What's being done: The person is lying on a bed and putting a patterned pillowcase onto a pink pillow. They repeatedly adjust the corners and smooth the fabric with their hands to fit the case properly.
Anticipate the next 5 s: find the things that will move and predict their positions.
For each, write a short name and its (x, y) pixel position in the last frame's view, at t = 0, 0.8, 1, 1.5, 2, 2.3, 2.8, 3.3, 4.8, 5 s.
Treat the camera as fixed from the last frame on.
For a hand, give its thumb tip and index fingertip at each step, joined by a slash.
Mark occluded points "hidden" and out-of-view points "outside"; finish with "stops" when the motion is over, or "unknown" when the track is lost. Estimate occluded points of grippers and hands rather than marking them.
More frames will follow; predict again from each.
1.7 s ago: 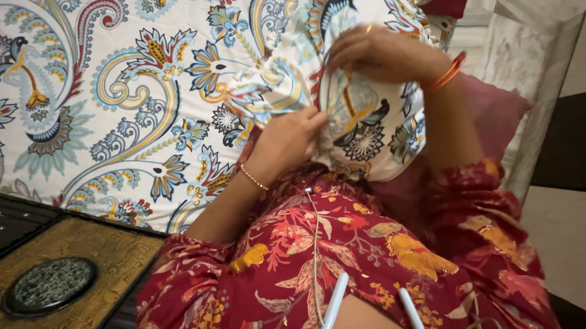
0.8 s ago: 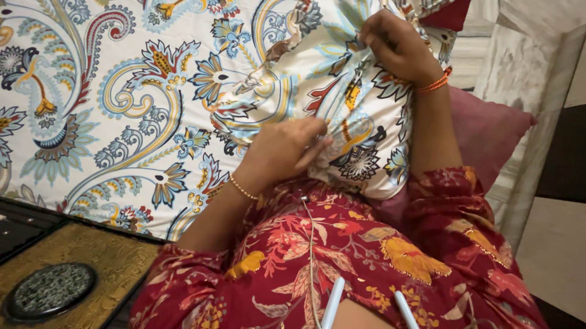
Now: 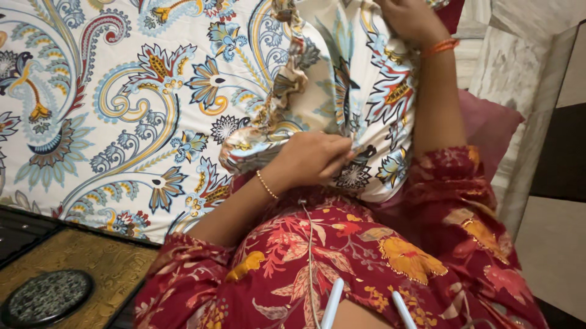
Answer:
white paisley ruffled pillowcase with pillow: (341, 101) (348, 105) (349, 105) (340, 104) (341, 106) (341, 106) (343, 105) (338, 106) (350, 108) (349, 106)
left hand: (350, 156)/(338, 153) (317, 89)/(308, 63) (312, 86)/(302, 67) (296, 91)/(292, 88) (294, 90)/(292, 85) (294, 89)/(290, 86) (294, 91)/(288, 80) (283, 91)/(281, 89) (313, 112)/(303, 113) (325, 96)/(314, 88)
right hand: outside/(382, 16) (409, 33)/(406, 40) (407, 41)/(403, 38) (382, 20)/(381, 9) (396, 21)/(396, 18) (396, 23)/(396, 20) (403, 34)/(406, 31) (374, 43)/(376, 33) (415, 45)/(413, 38) (414, 45)/(415, 42)

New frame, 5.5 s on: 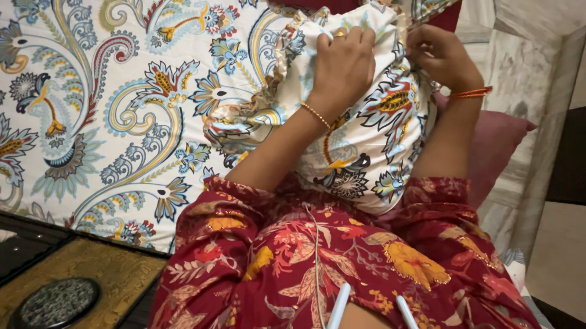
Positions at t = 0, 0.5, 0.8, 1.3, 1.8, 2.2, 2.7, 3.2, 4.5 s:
white paisley ruffled pillowcase with pillow: (348, 114) (346, 116) (348, 115) (347, 112) (347, 113) (351, 111) (357, 115) (366, 123) (359, 119)
left hand: (373, 53)/(366, 37) (380, 59)/(377, 47) (380, 62)/(376, 49) (376, 61)/(368, 44) (376, 70)/(375, 51) (379, 76)/(380, 48) (384, 75)/(378, 47) (396, 103)/(401, 94) (372, 62)/(345, 19)
right hand: (409, 54)/(411, 50) (390, 37)/(391, 31) (402, 40)/(405, 36) (398, 43)/(396, 40) (395, 29)/(393, 28) (407, 44)/(408, 40) (423, 54)/(420, 44) (430, 75)/(428, 75) (404, 54)/(409, 22)

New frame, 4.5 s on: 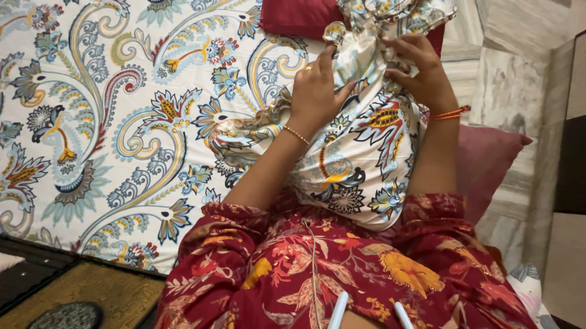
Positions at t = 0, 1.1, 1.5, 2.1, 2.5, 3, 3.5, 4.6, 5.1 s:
left hand: (356, 83)/(329, 47) (353, 89)/(316, 50) (350, 95)/(315, 50) (348, 79)/(315, 48) (344, 61)/(320, 26) (348, 69)/(342, 64) (359, 78)/(351, 71) (347, 69)/(343, 55) (357, 83)/(331, 55)
right hand: (385, 75)/(386, 47) (384, 70)/(382, 69) (380, 64)/(374, 61) (394, 61)/(386, 63) (378, 60)/(382, 57) (381, 50)/(390, 54) (378, 57)/(382, 55) (380, 52)/(388, 56) (388, 54)/(398, 55)

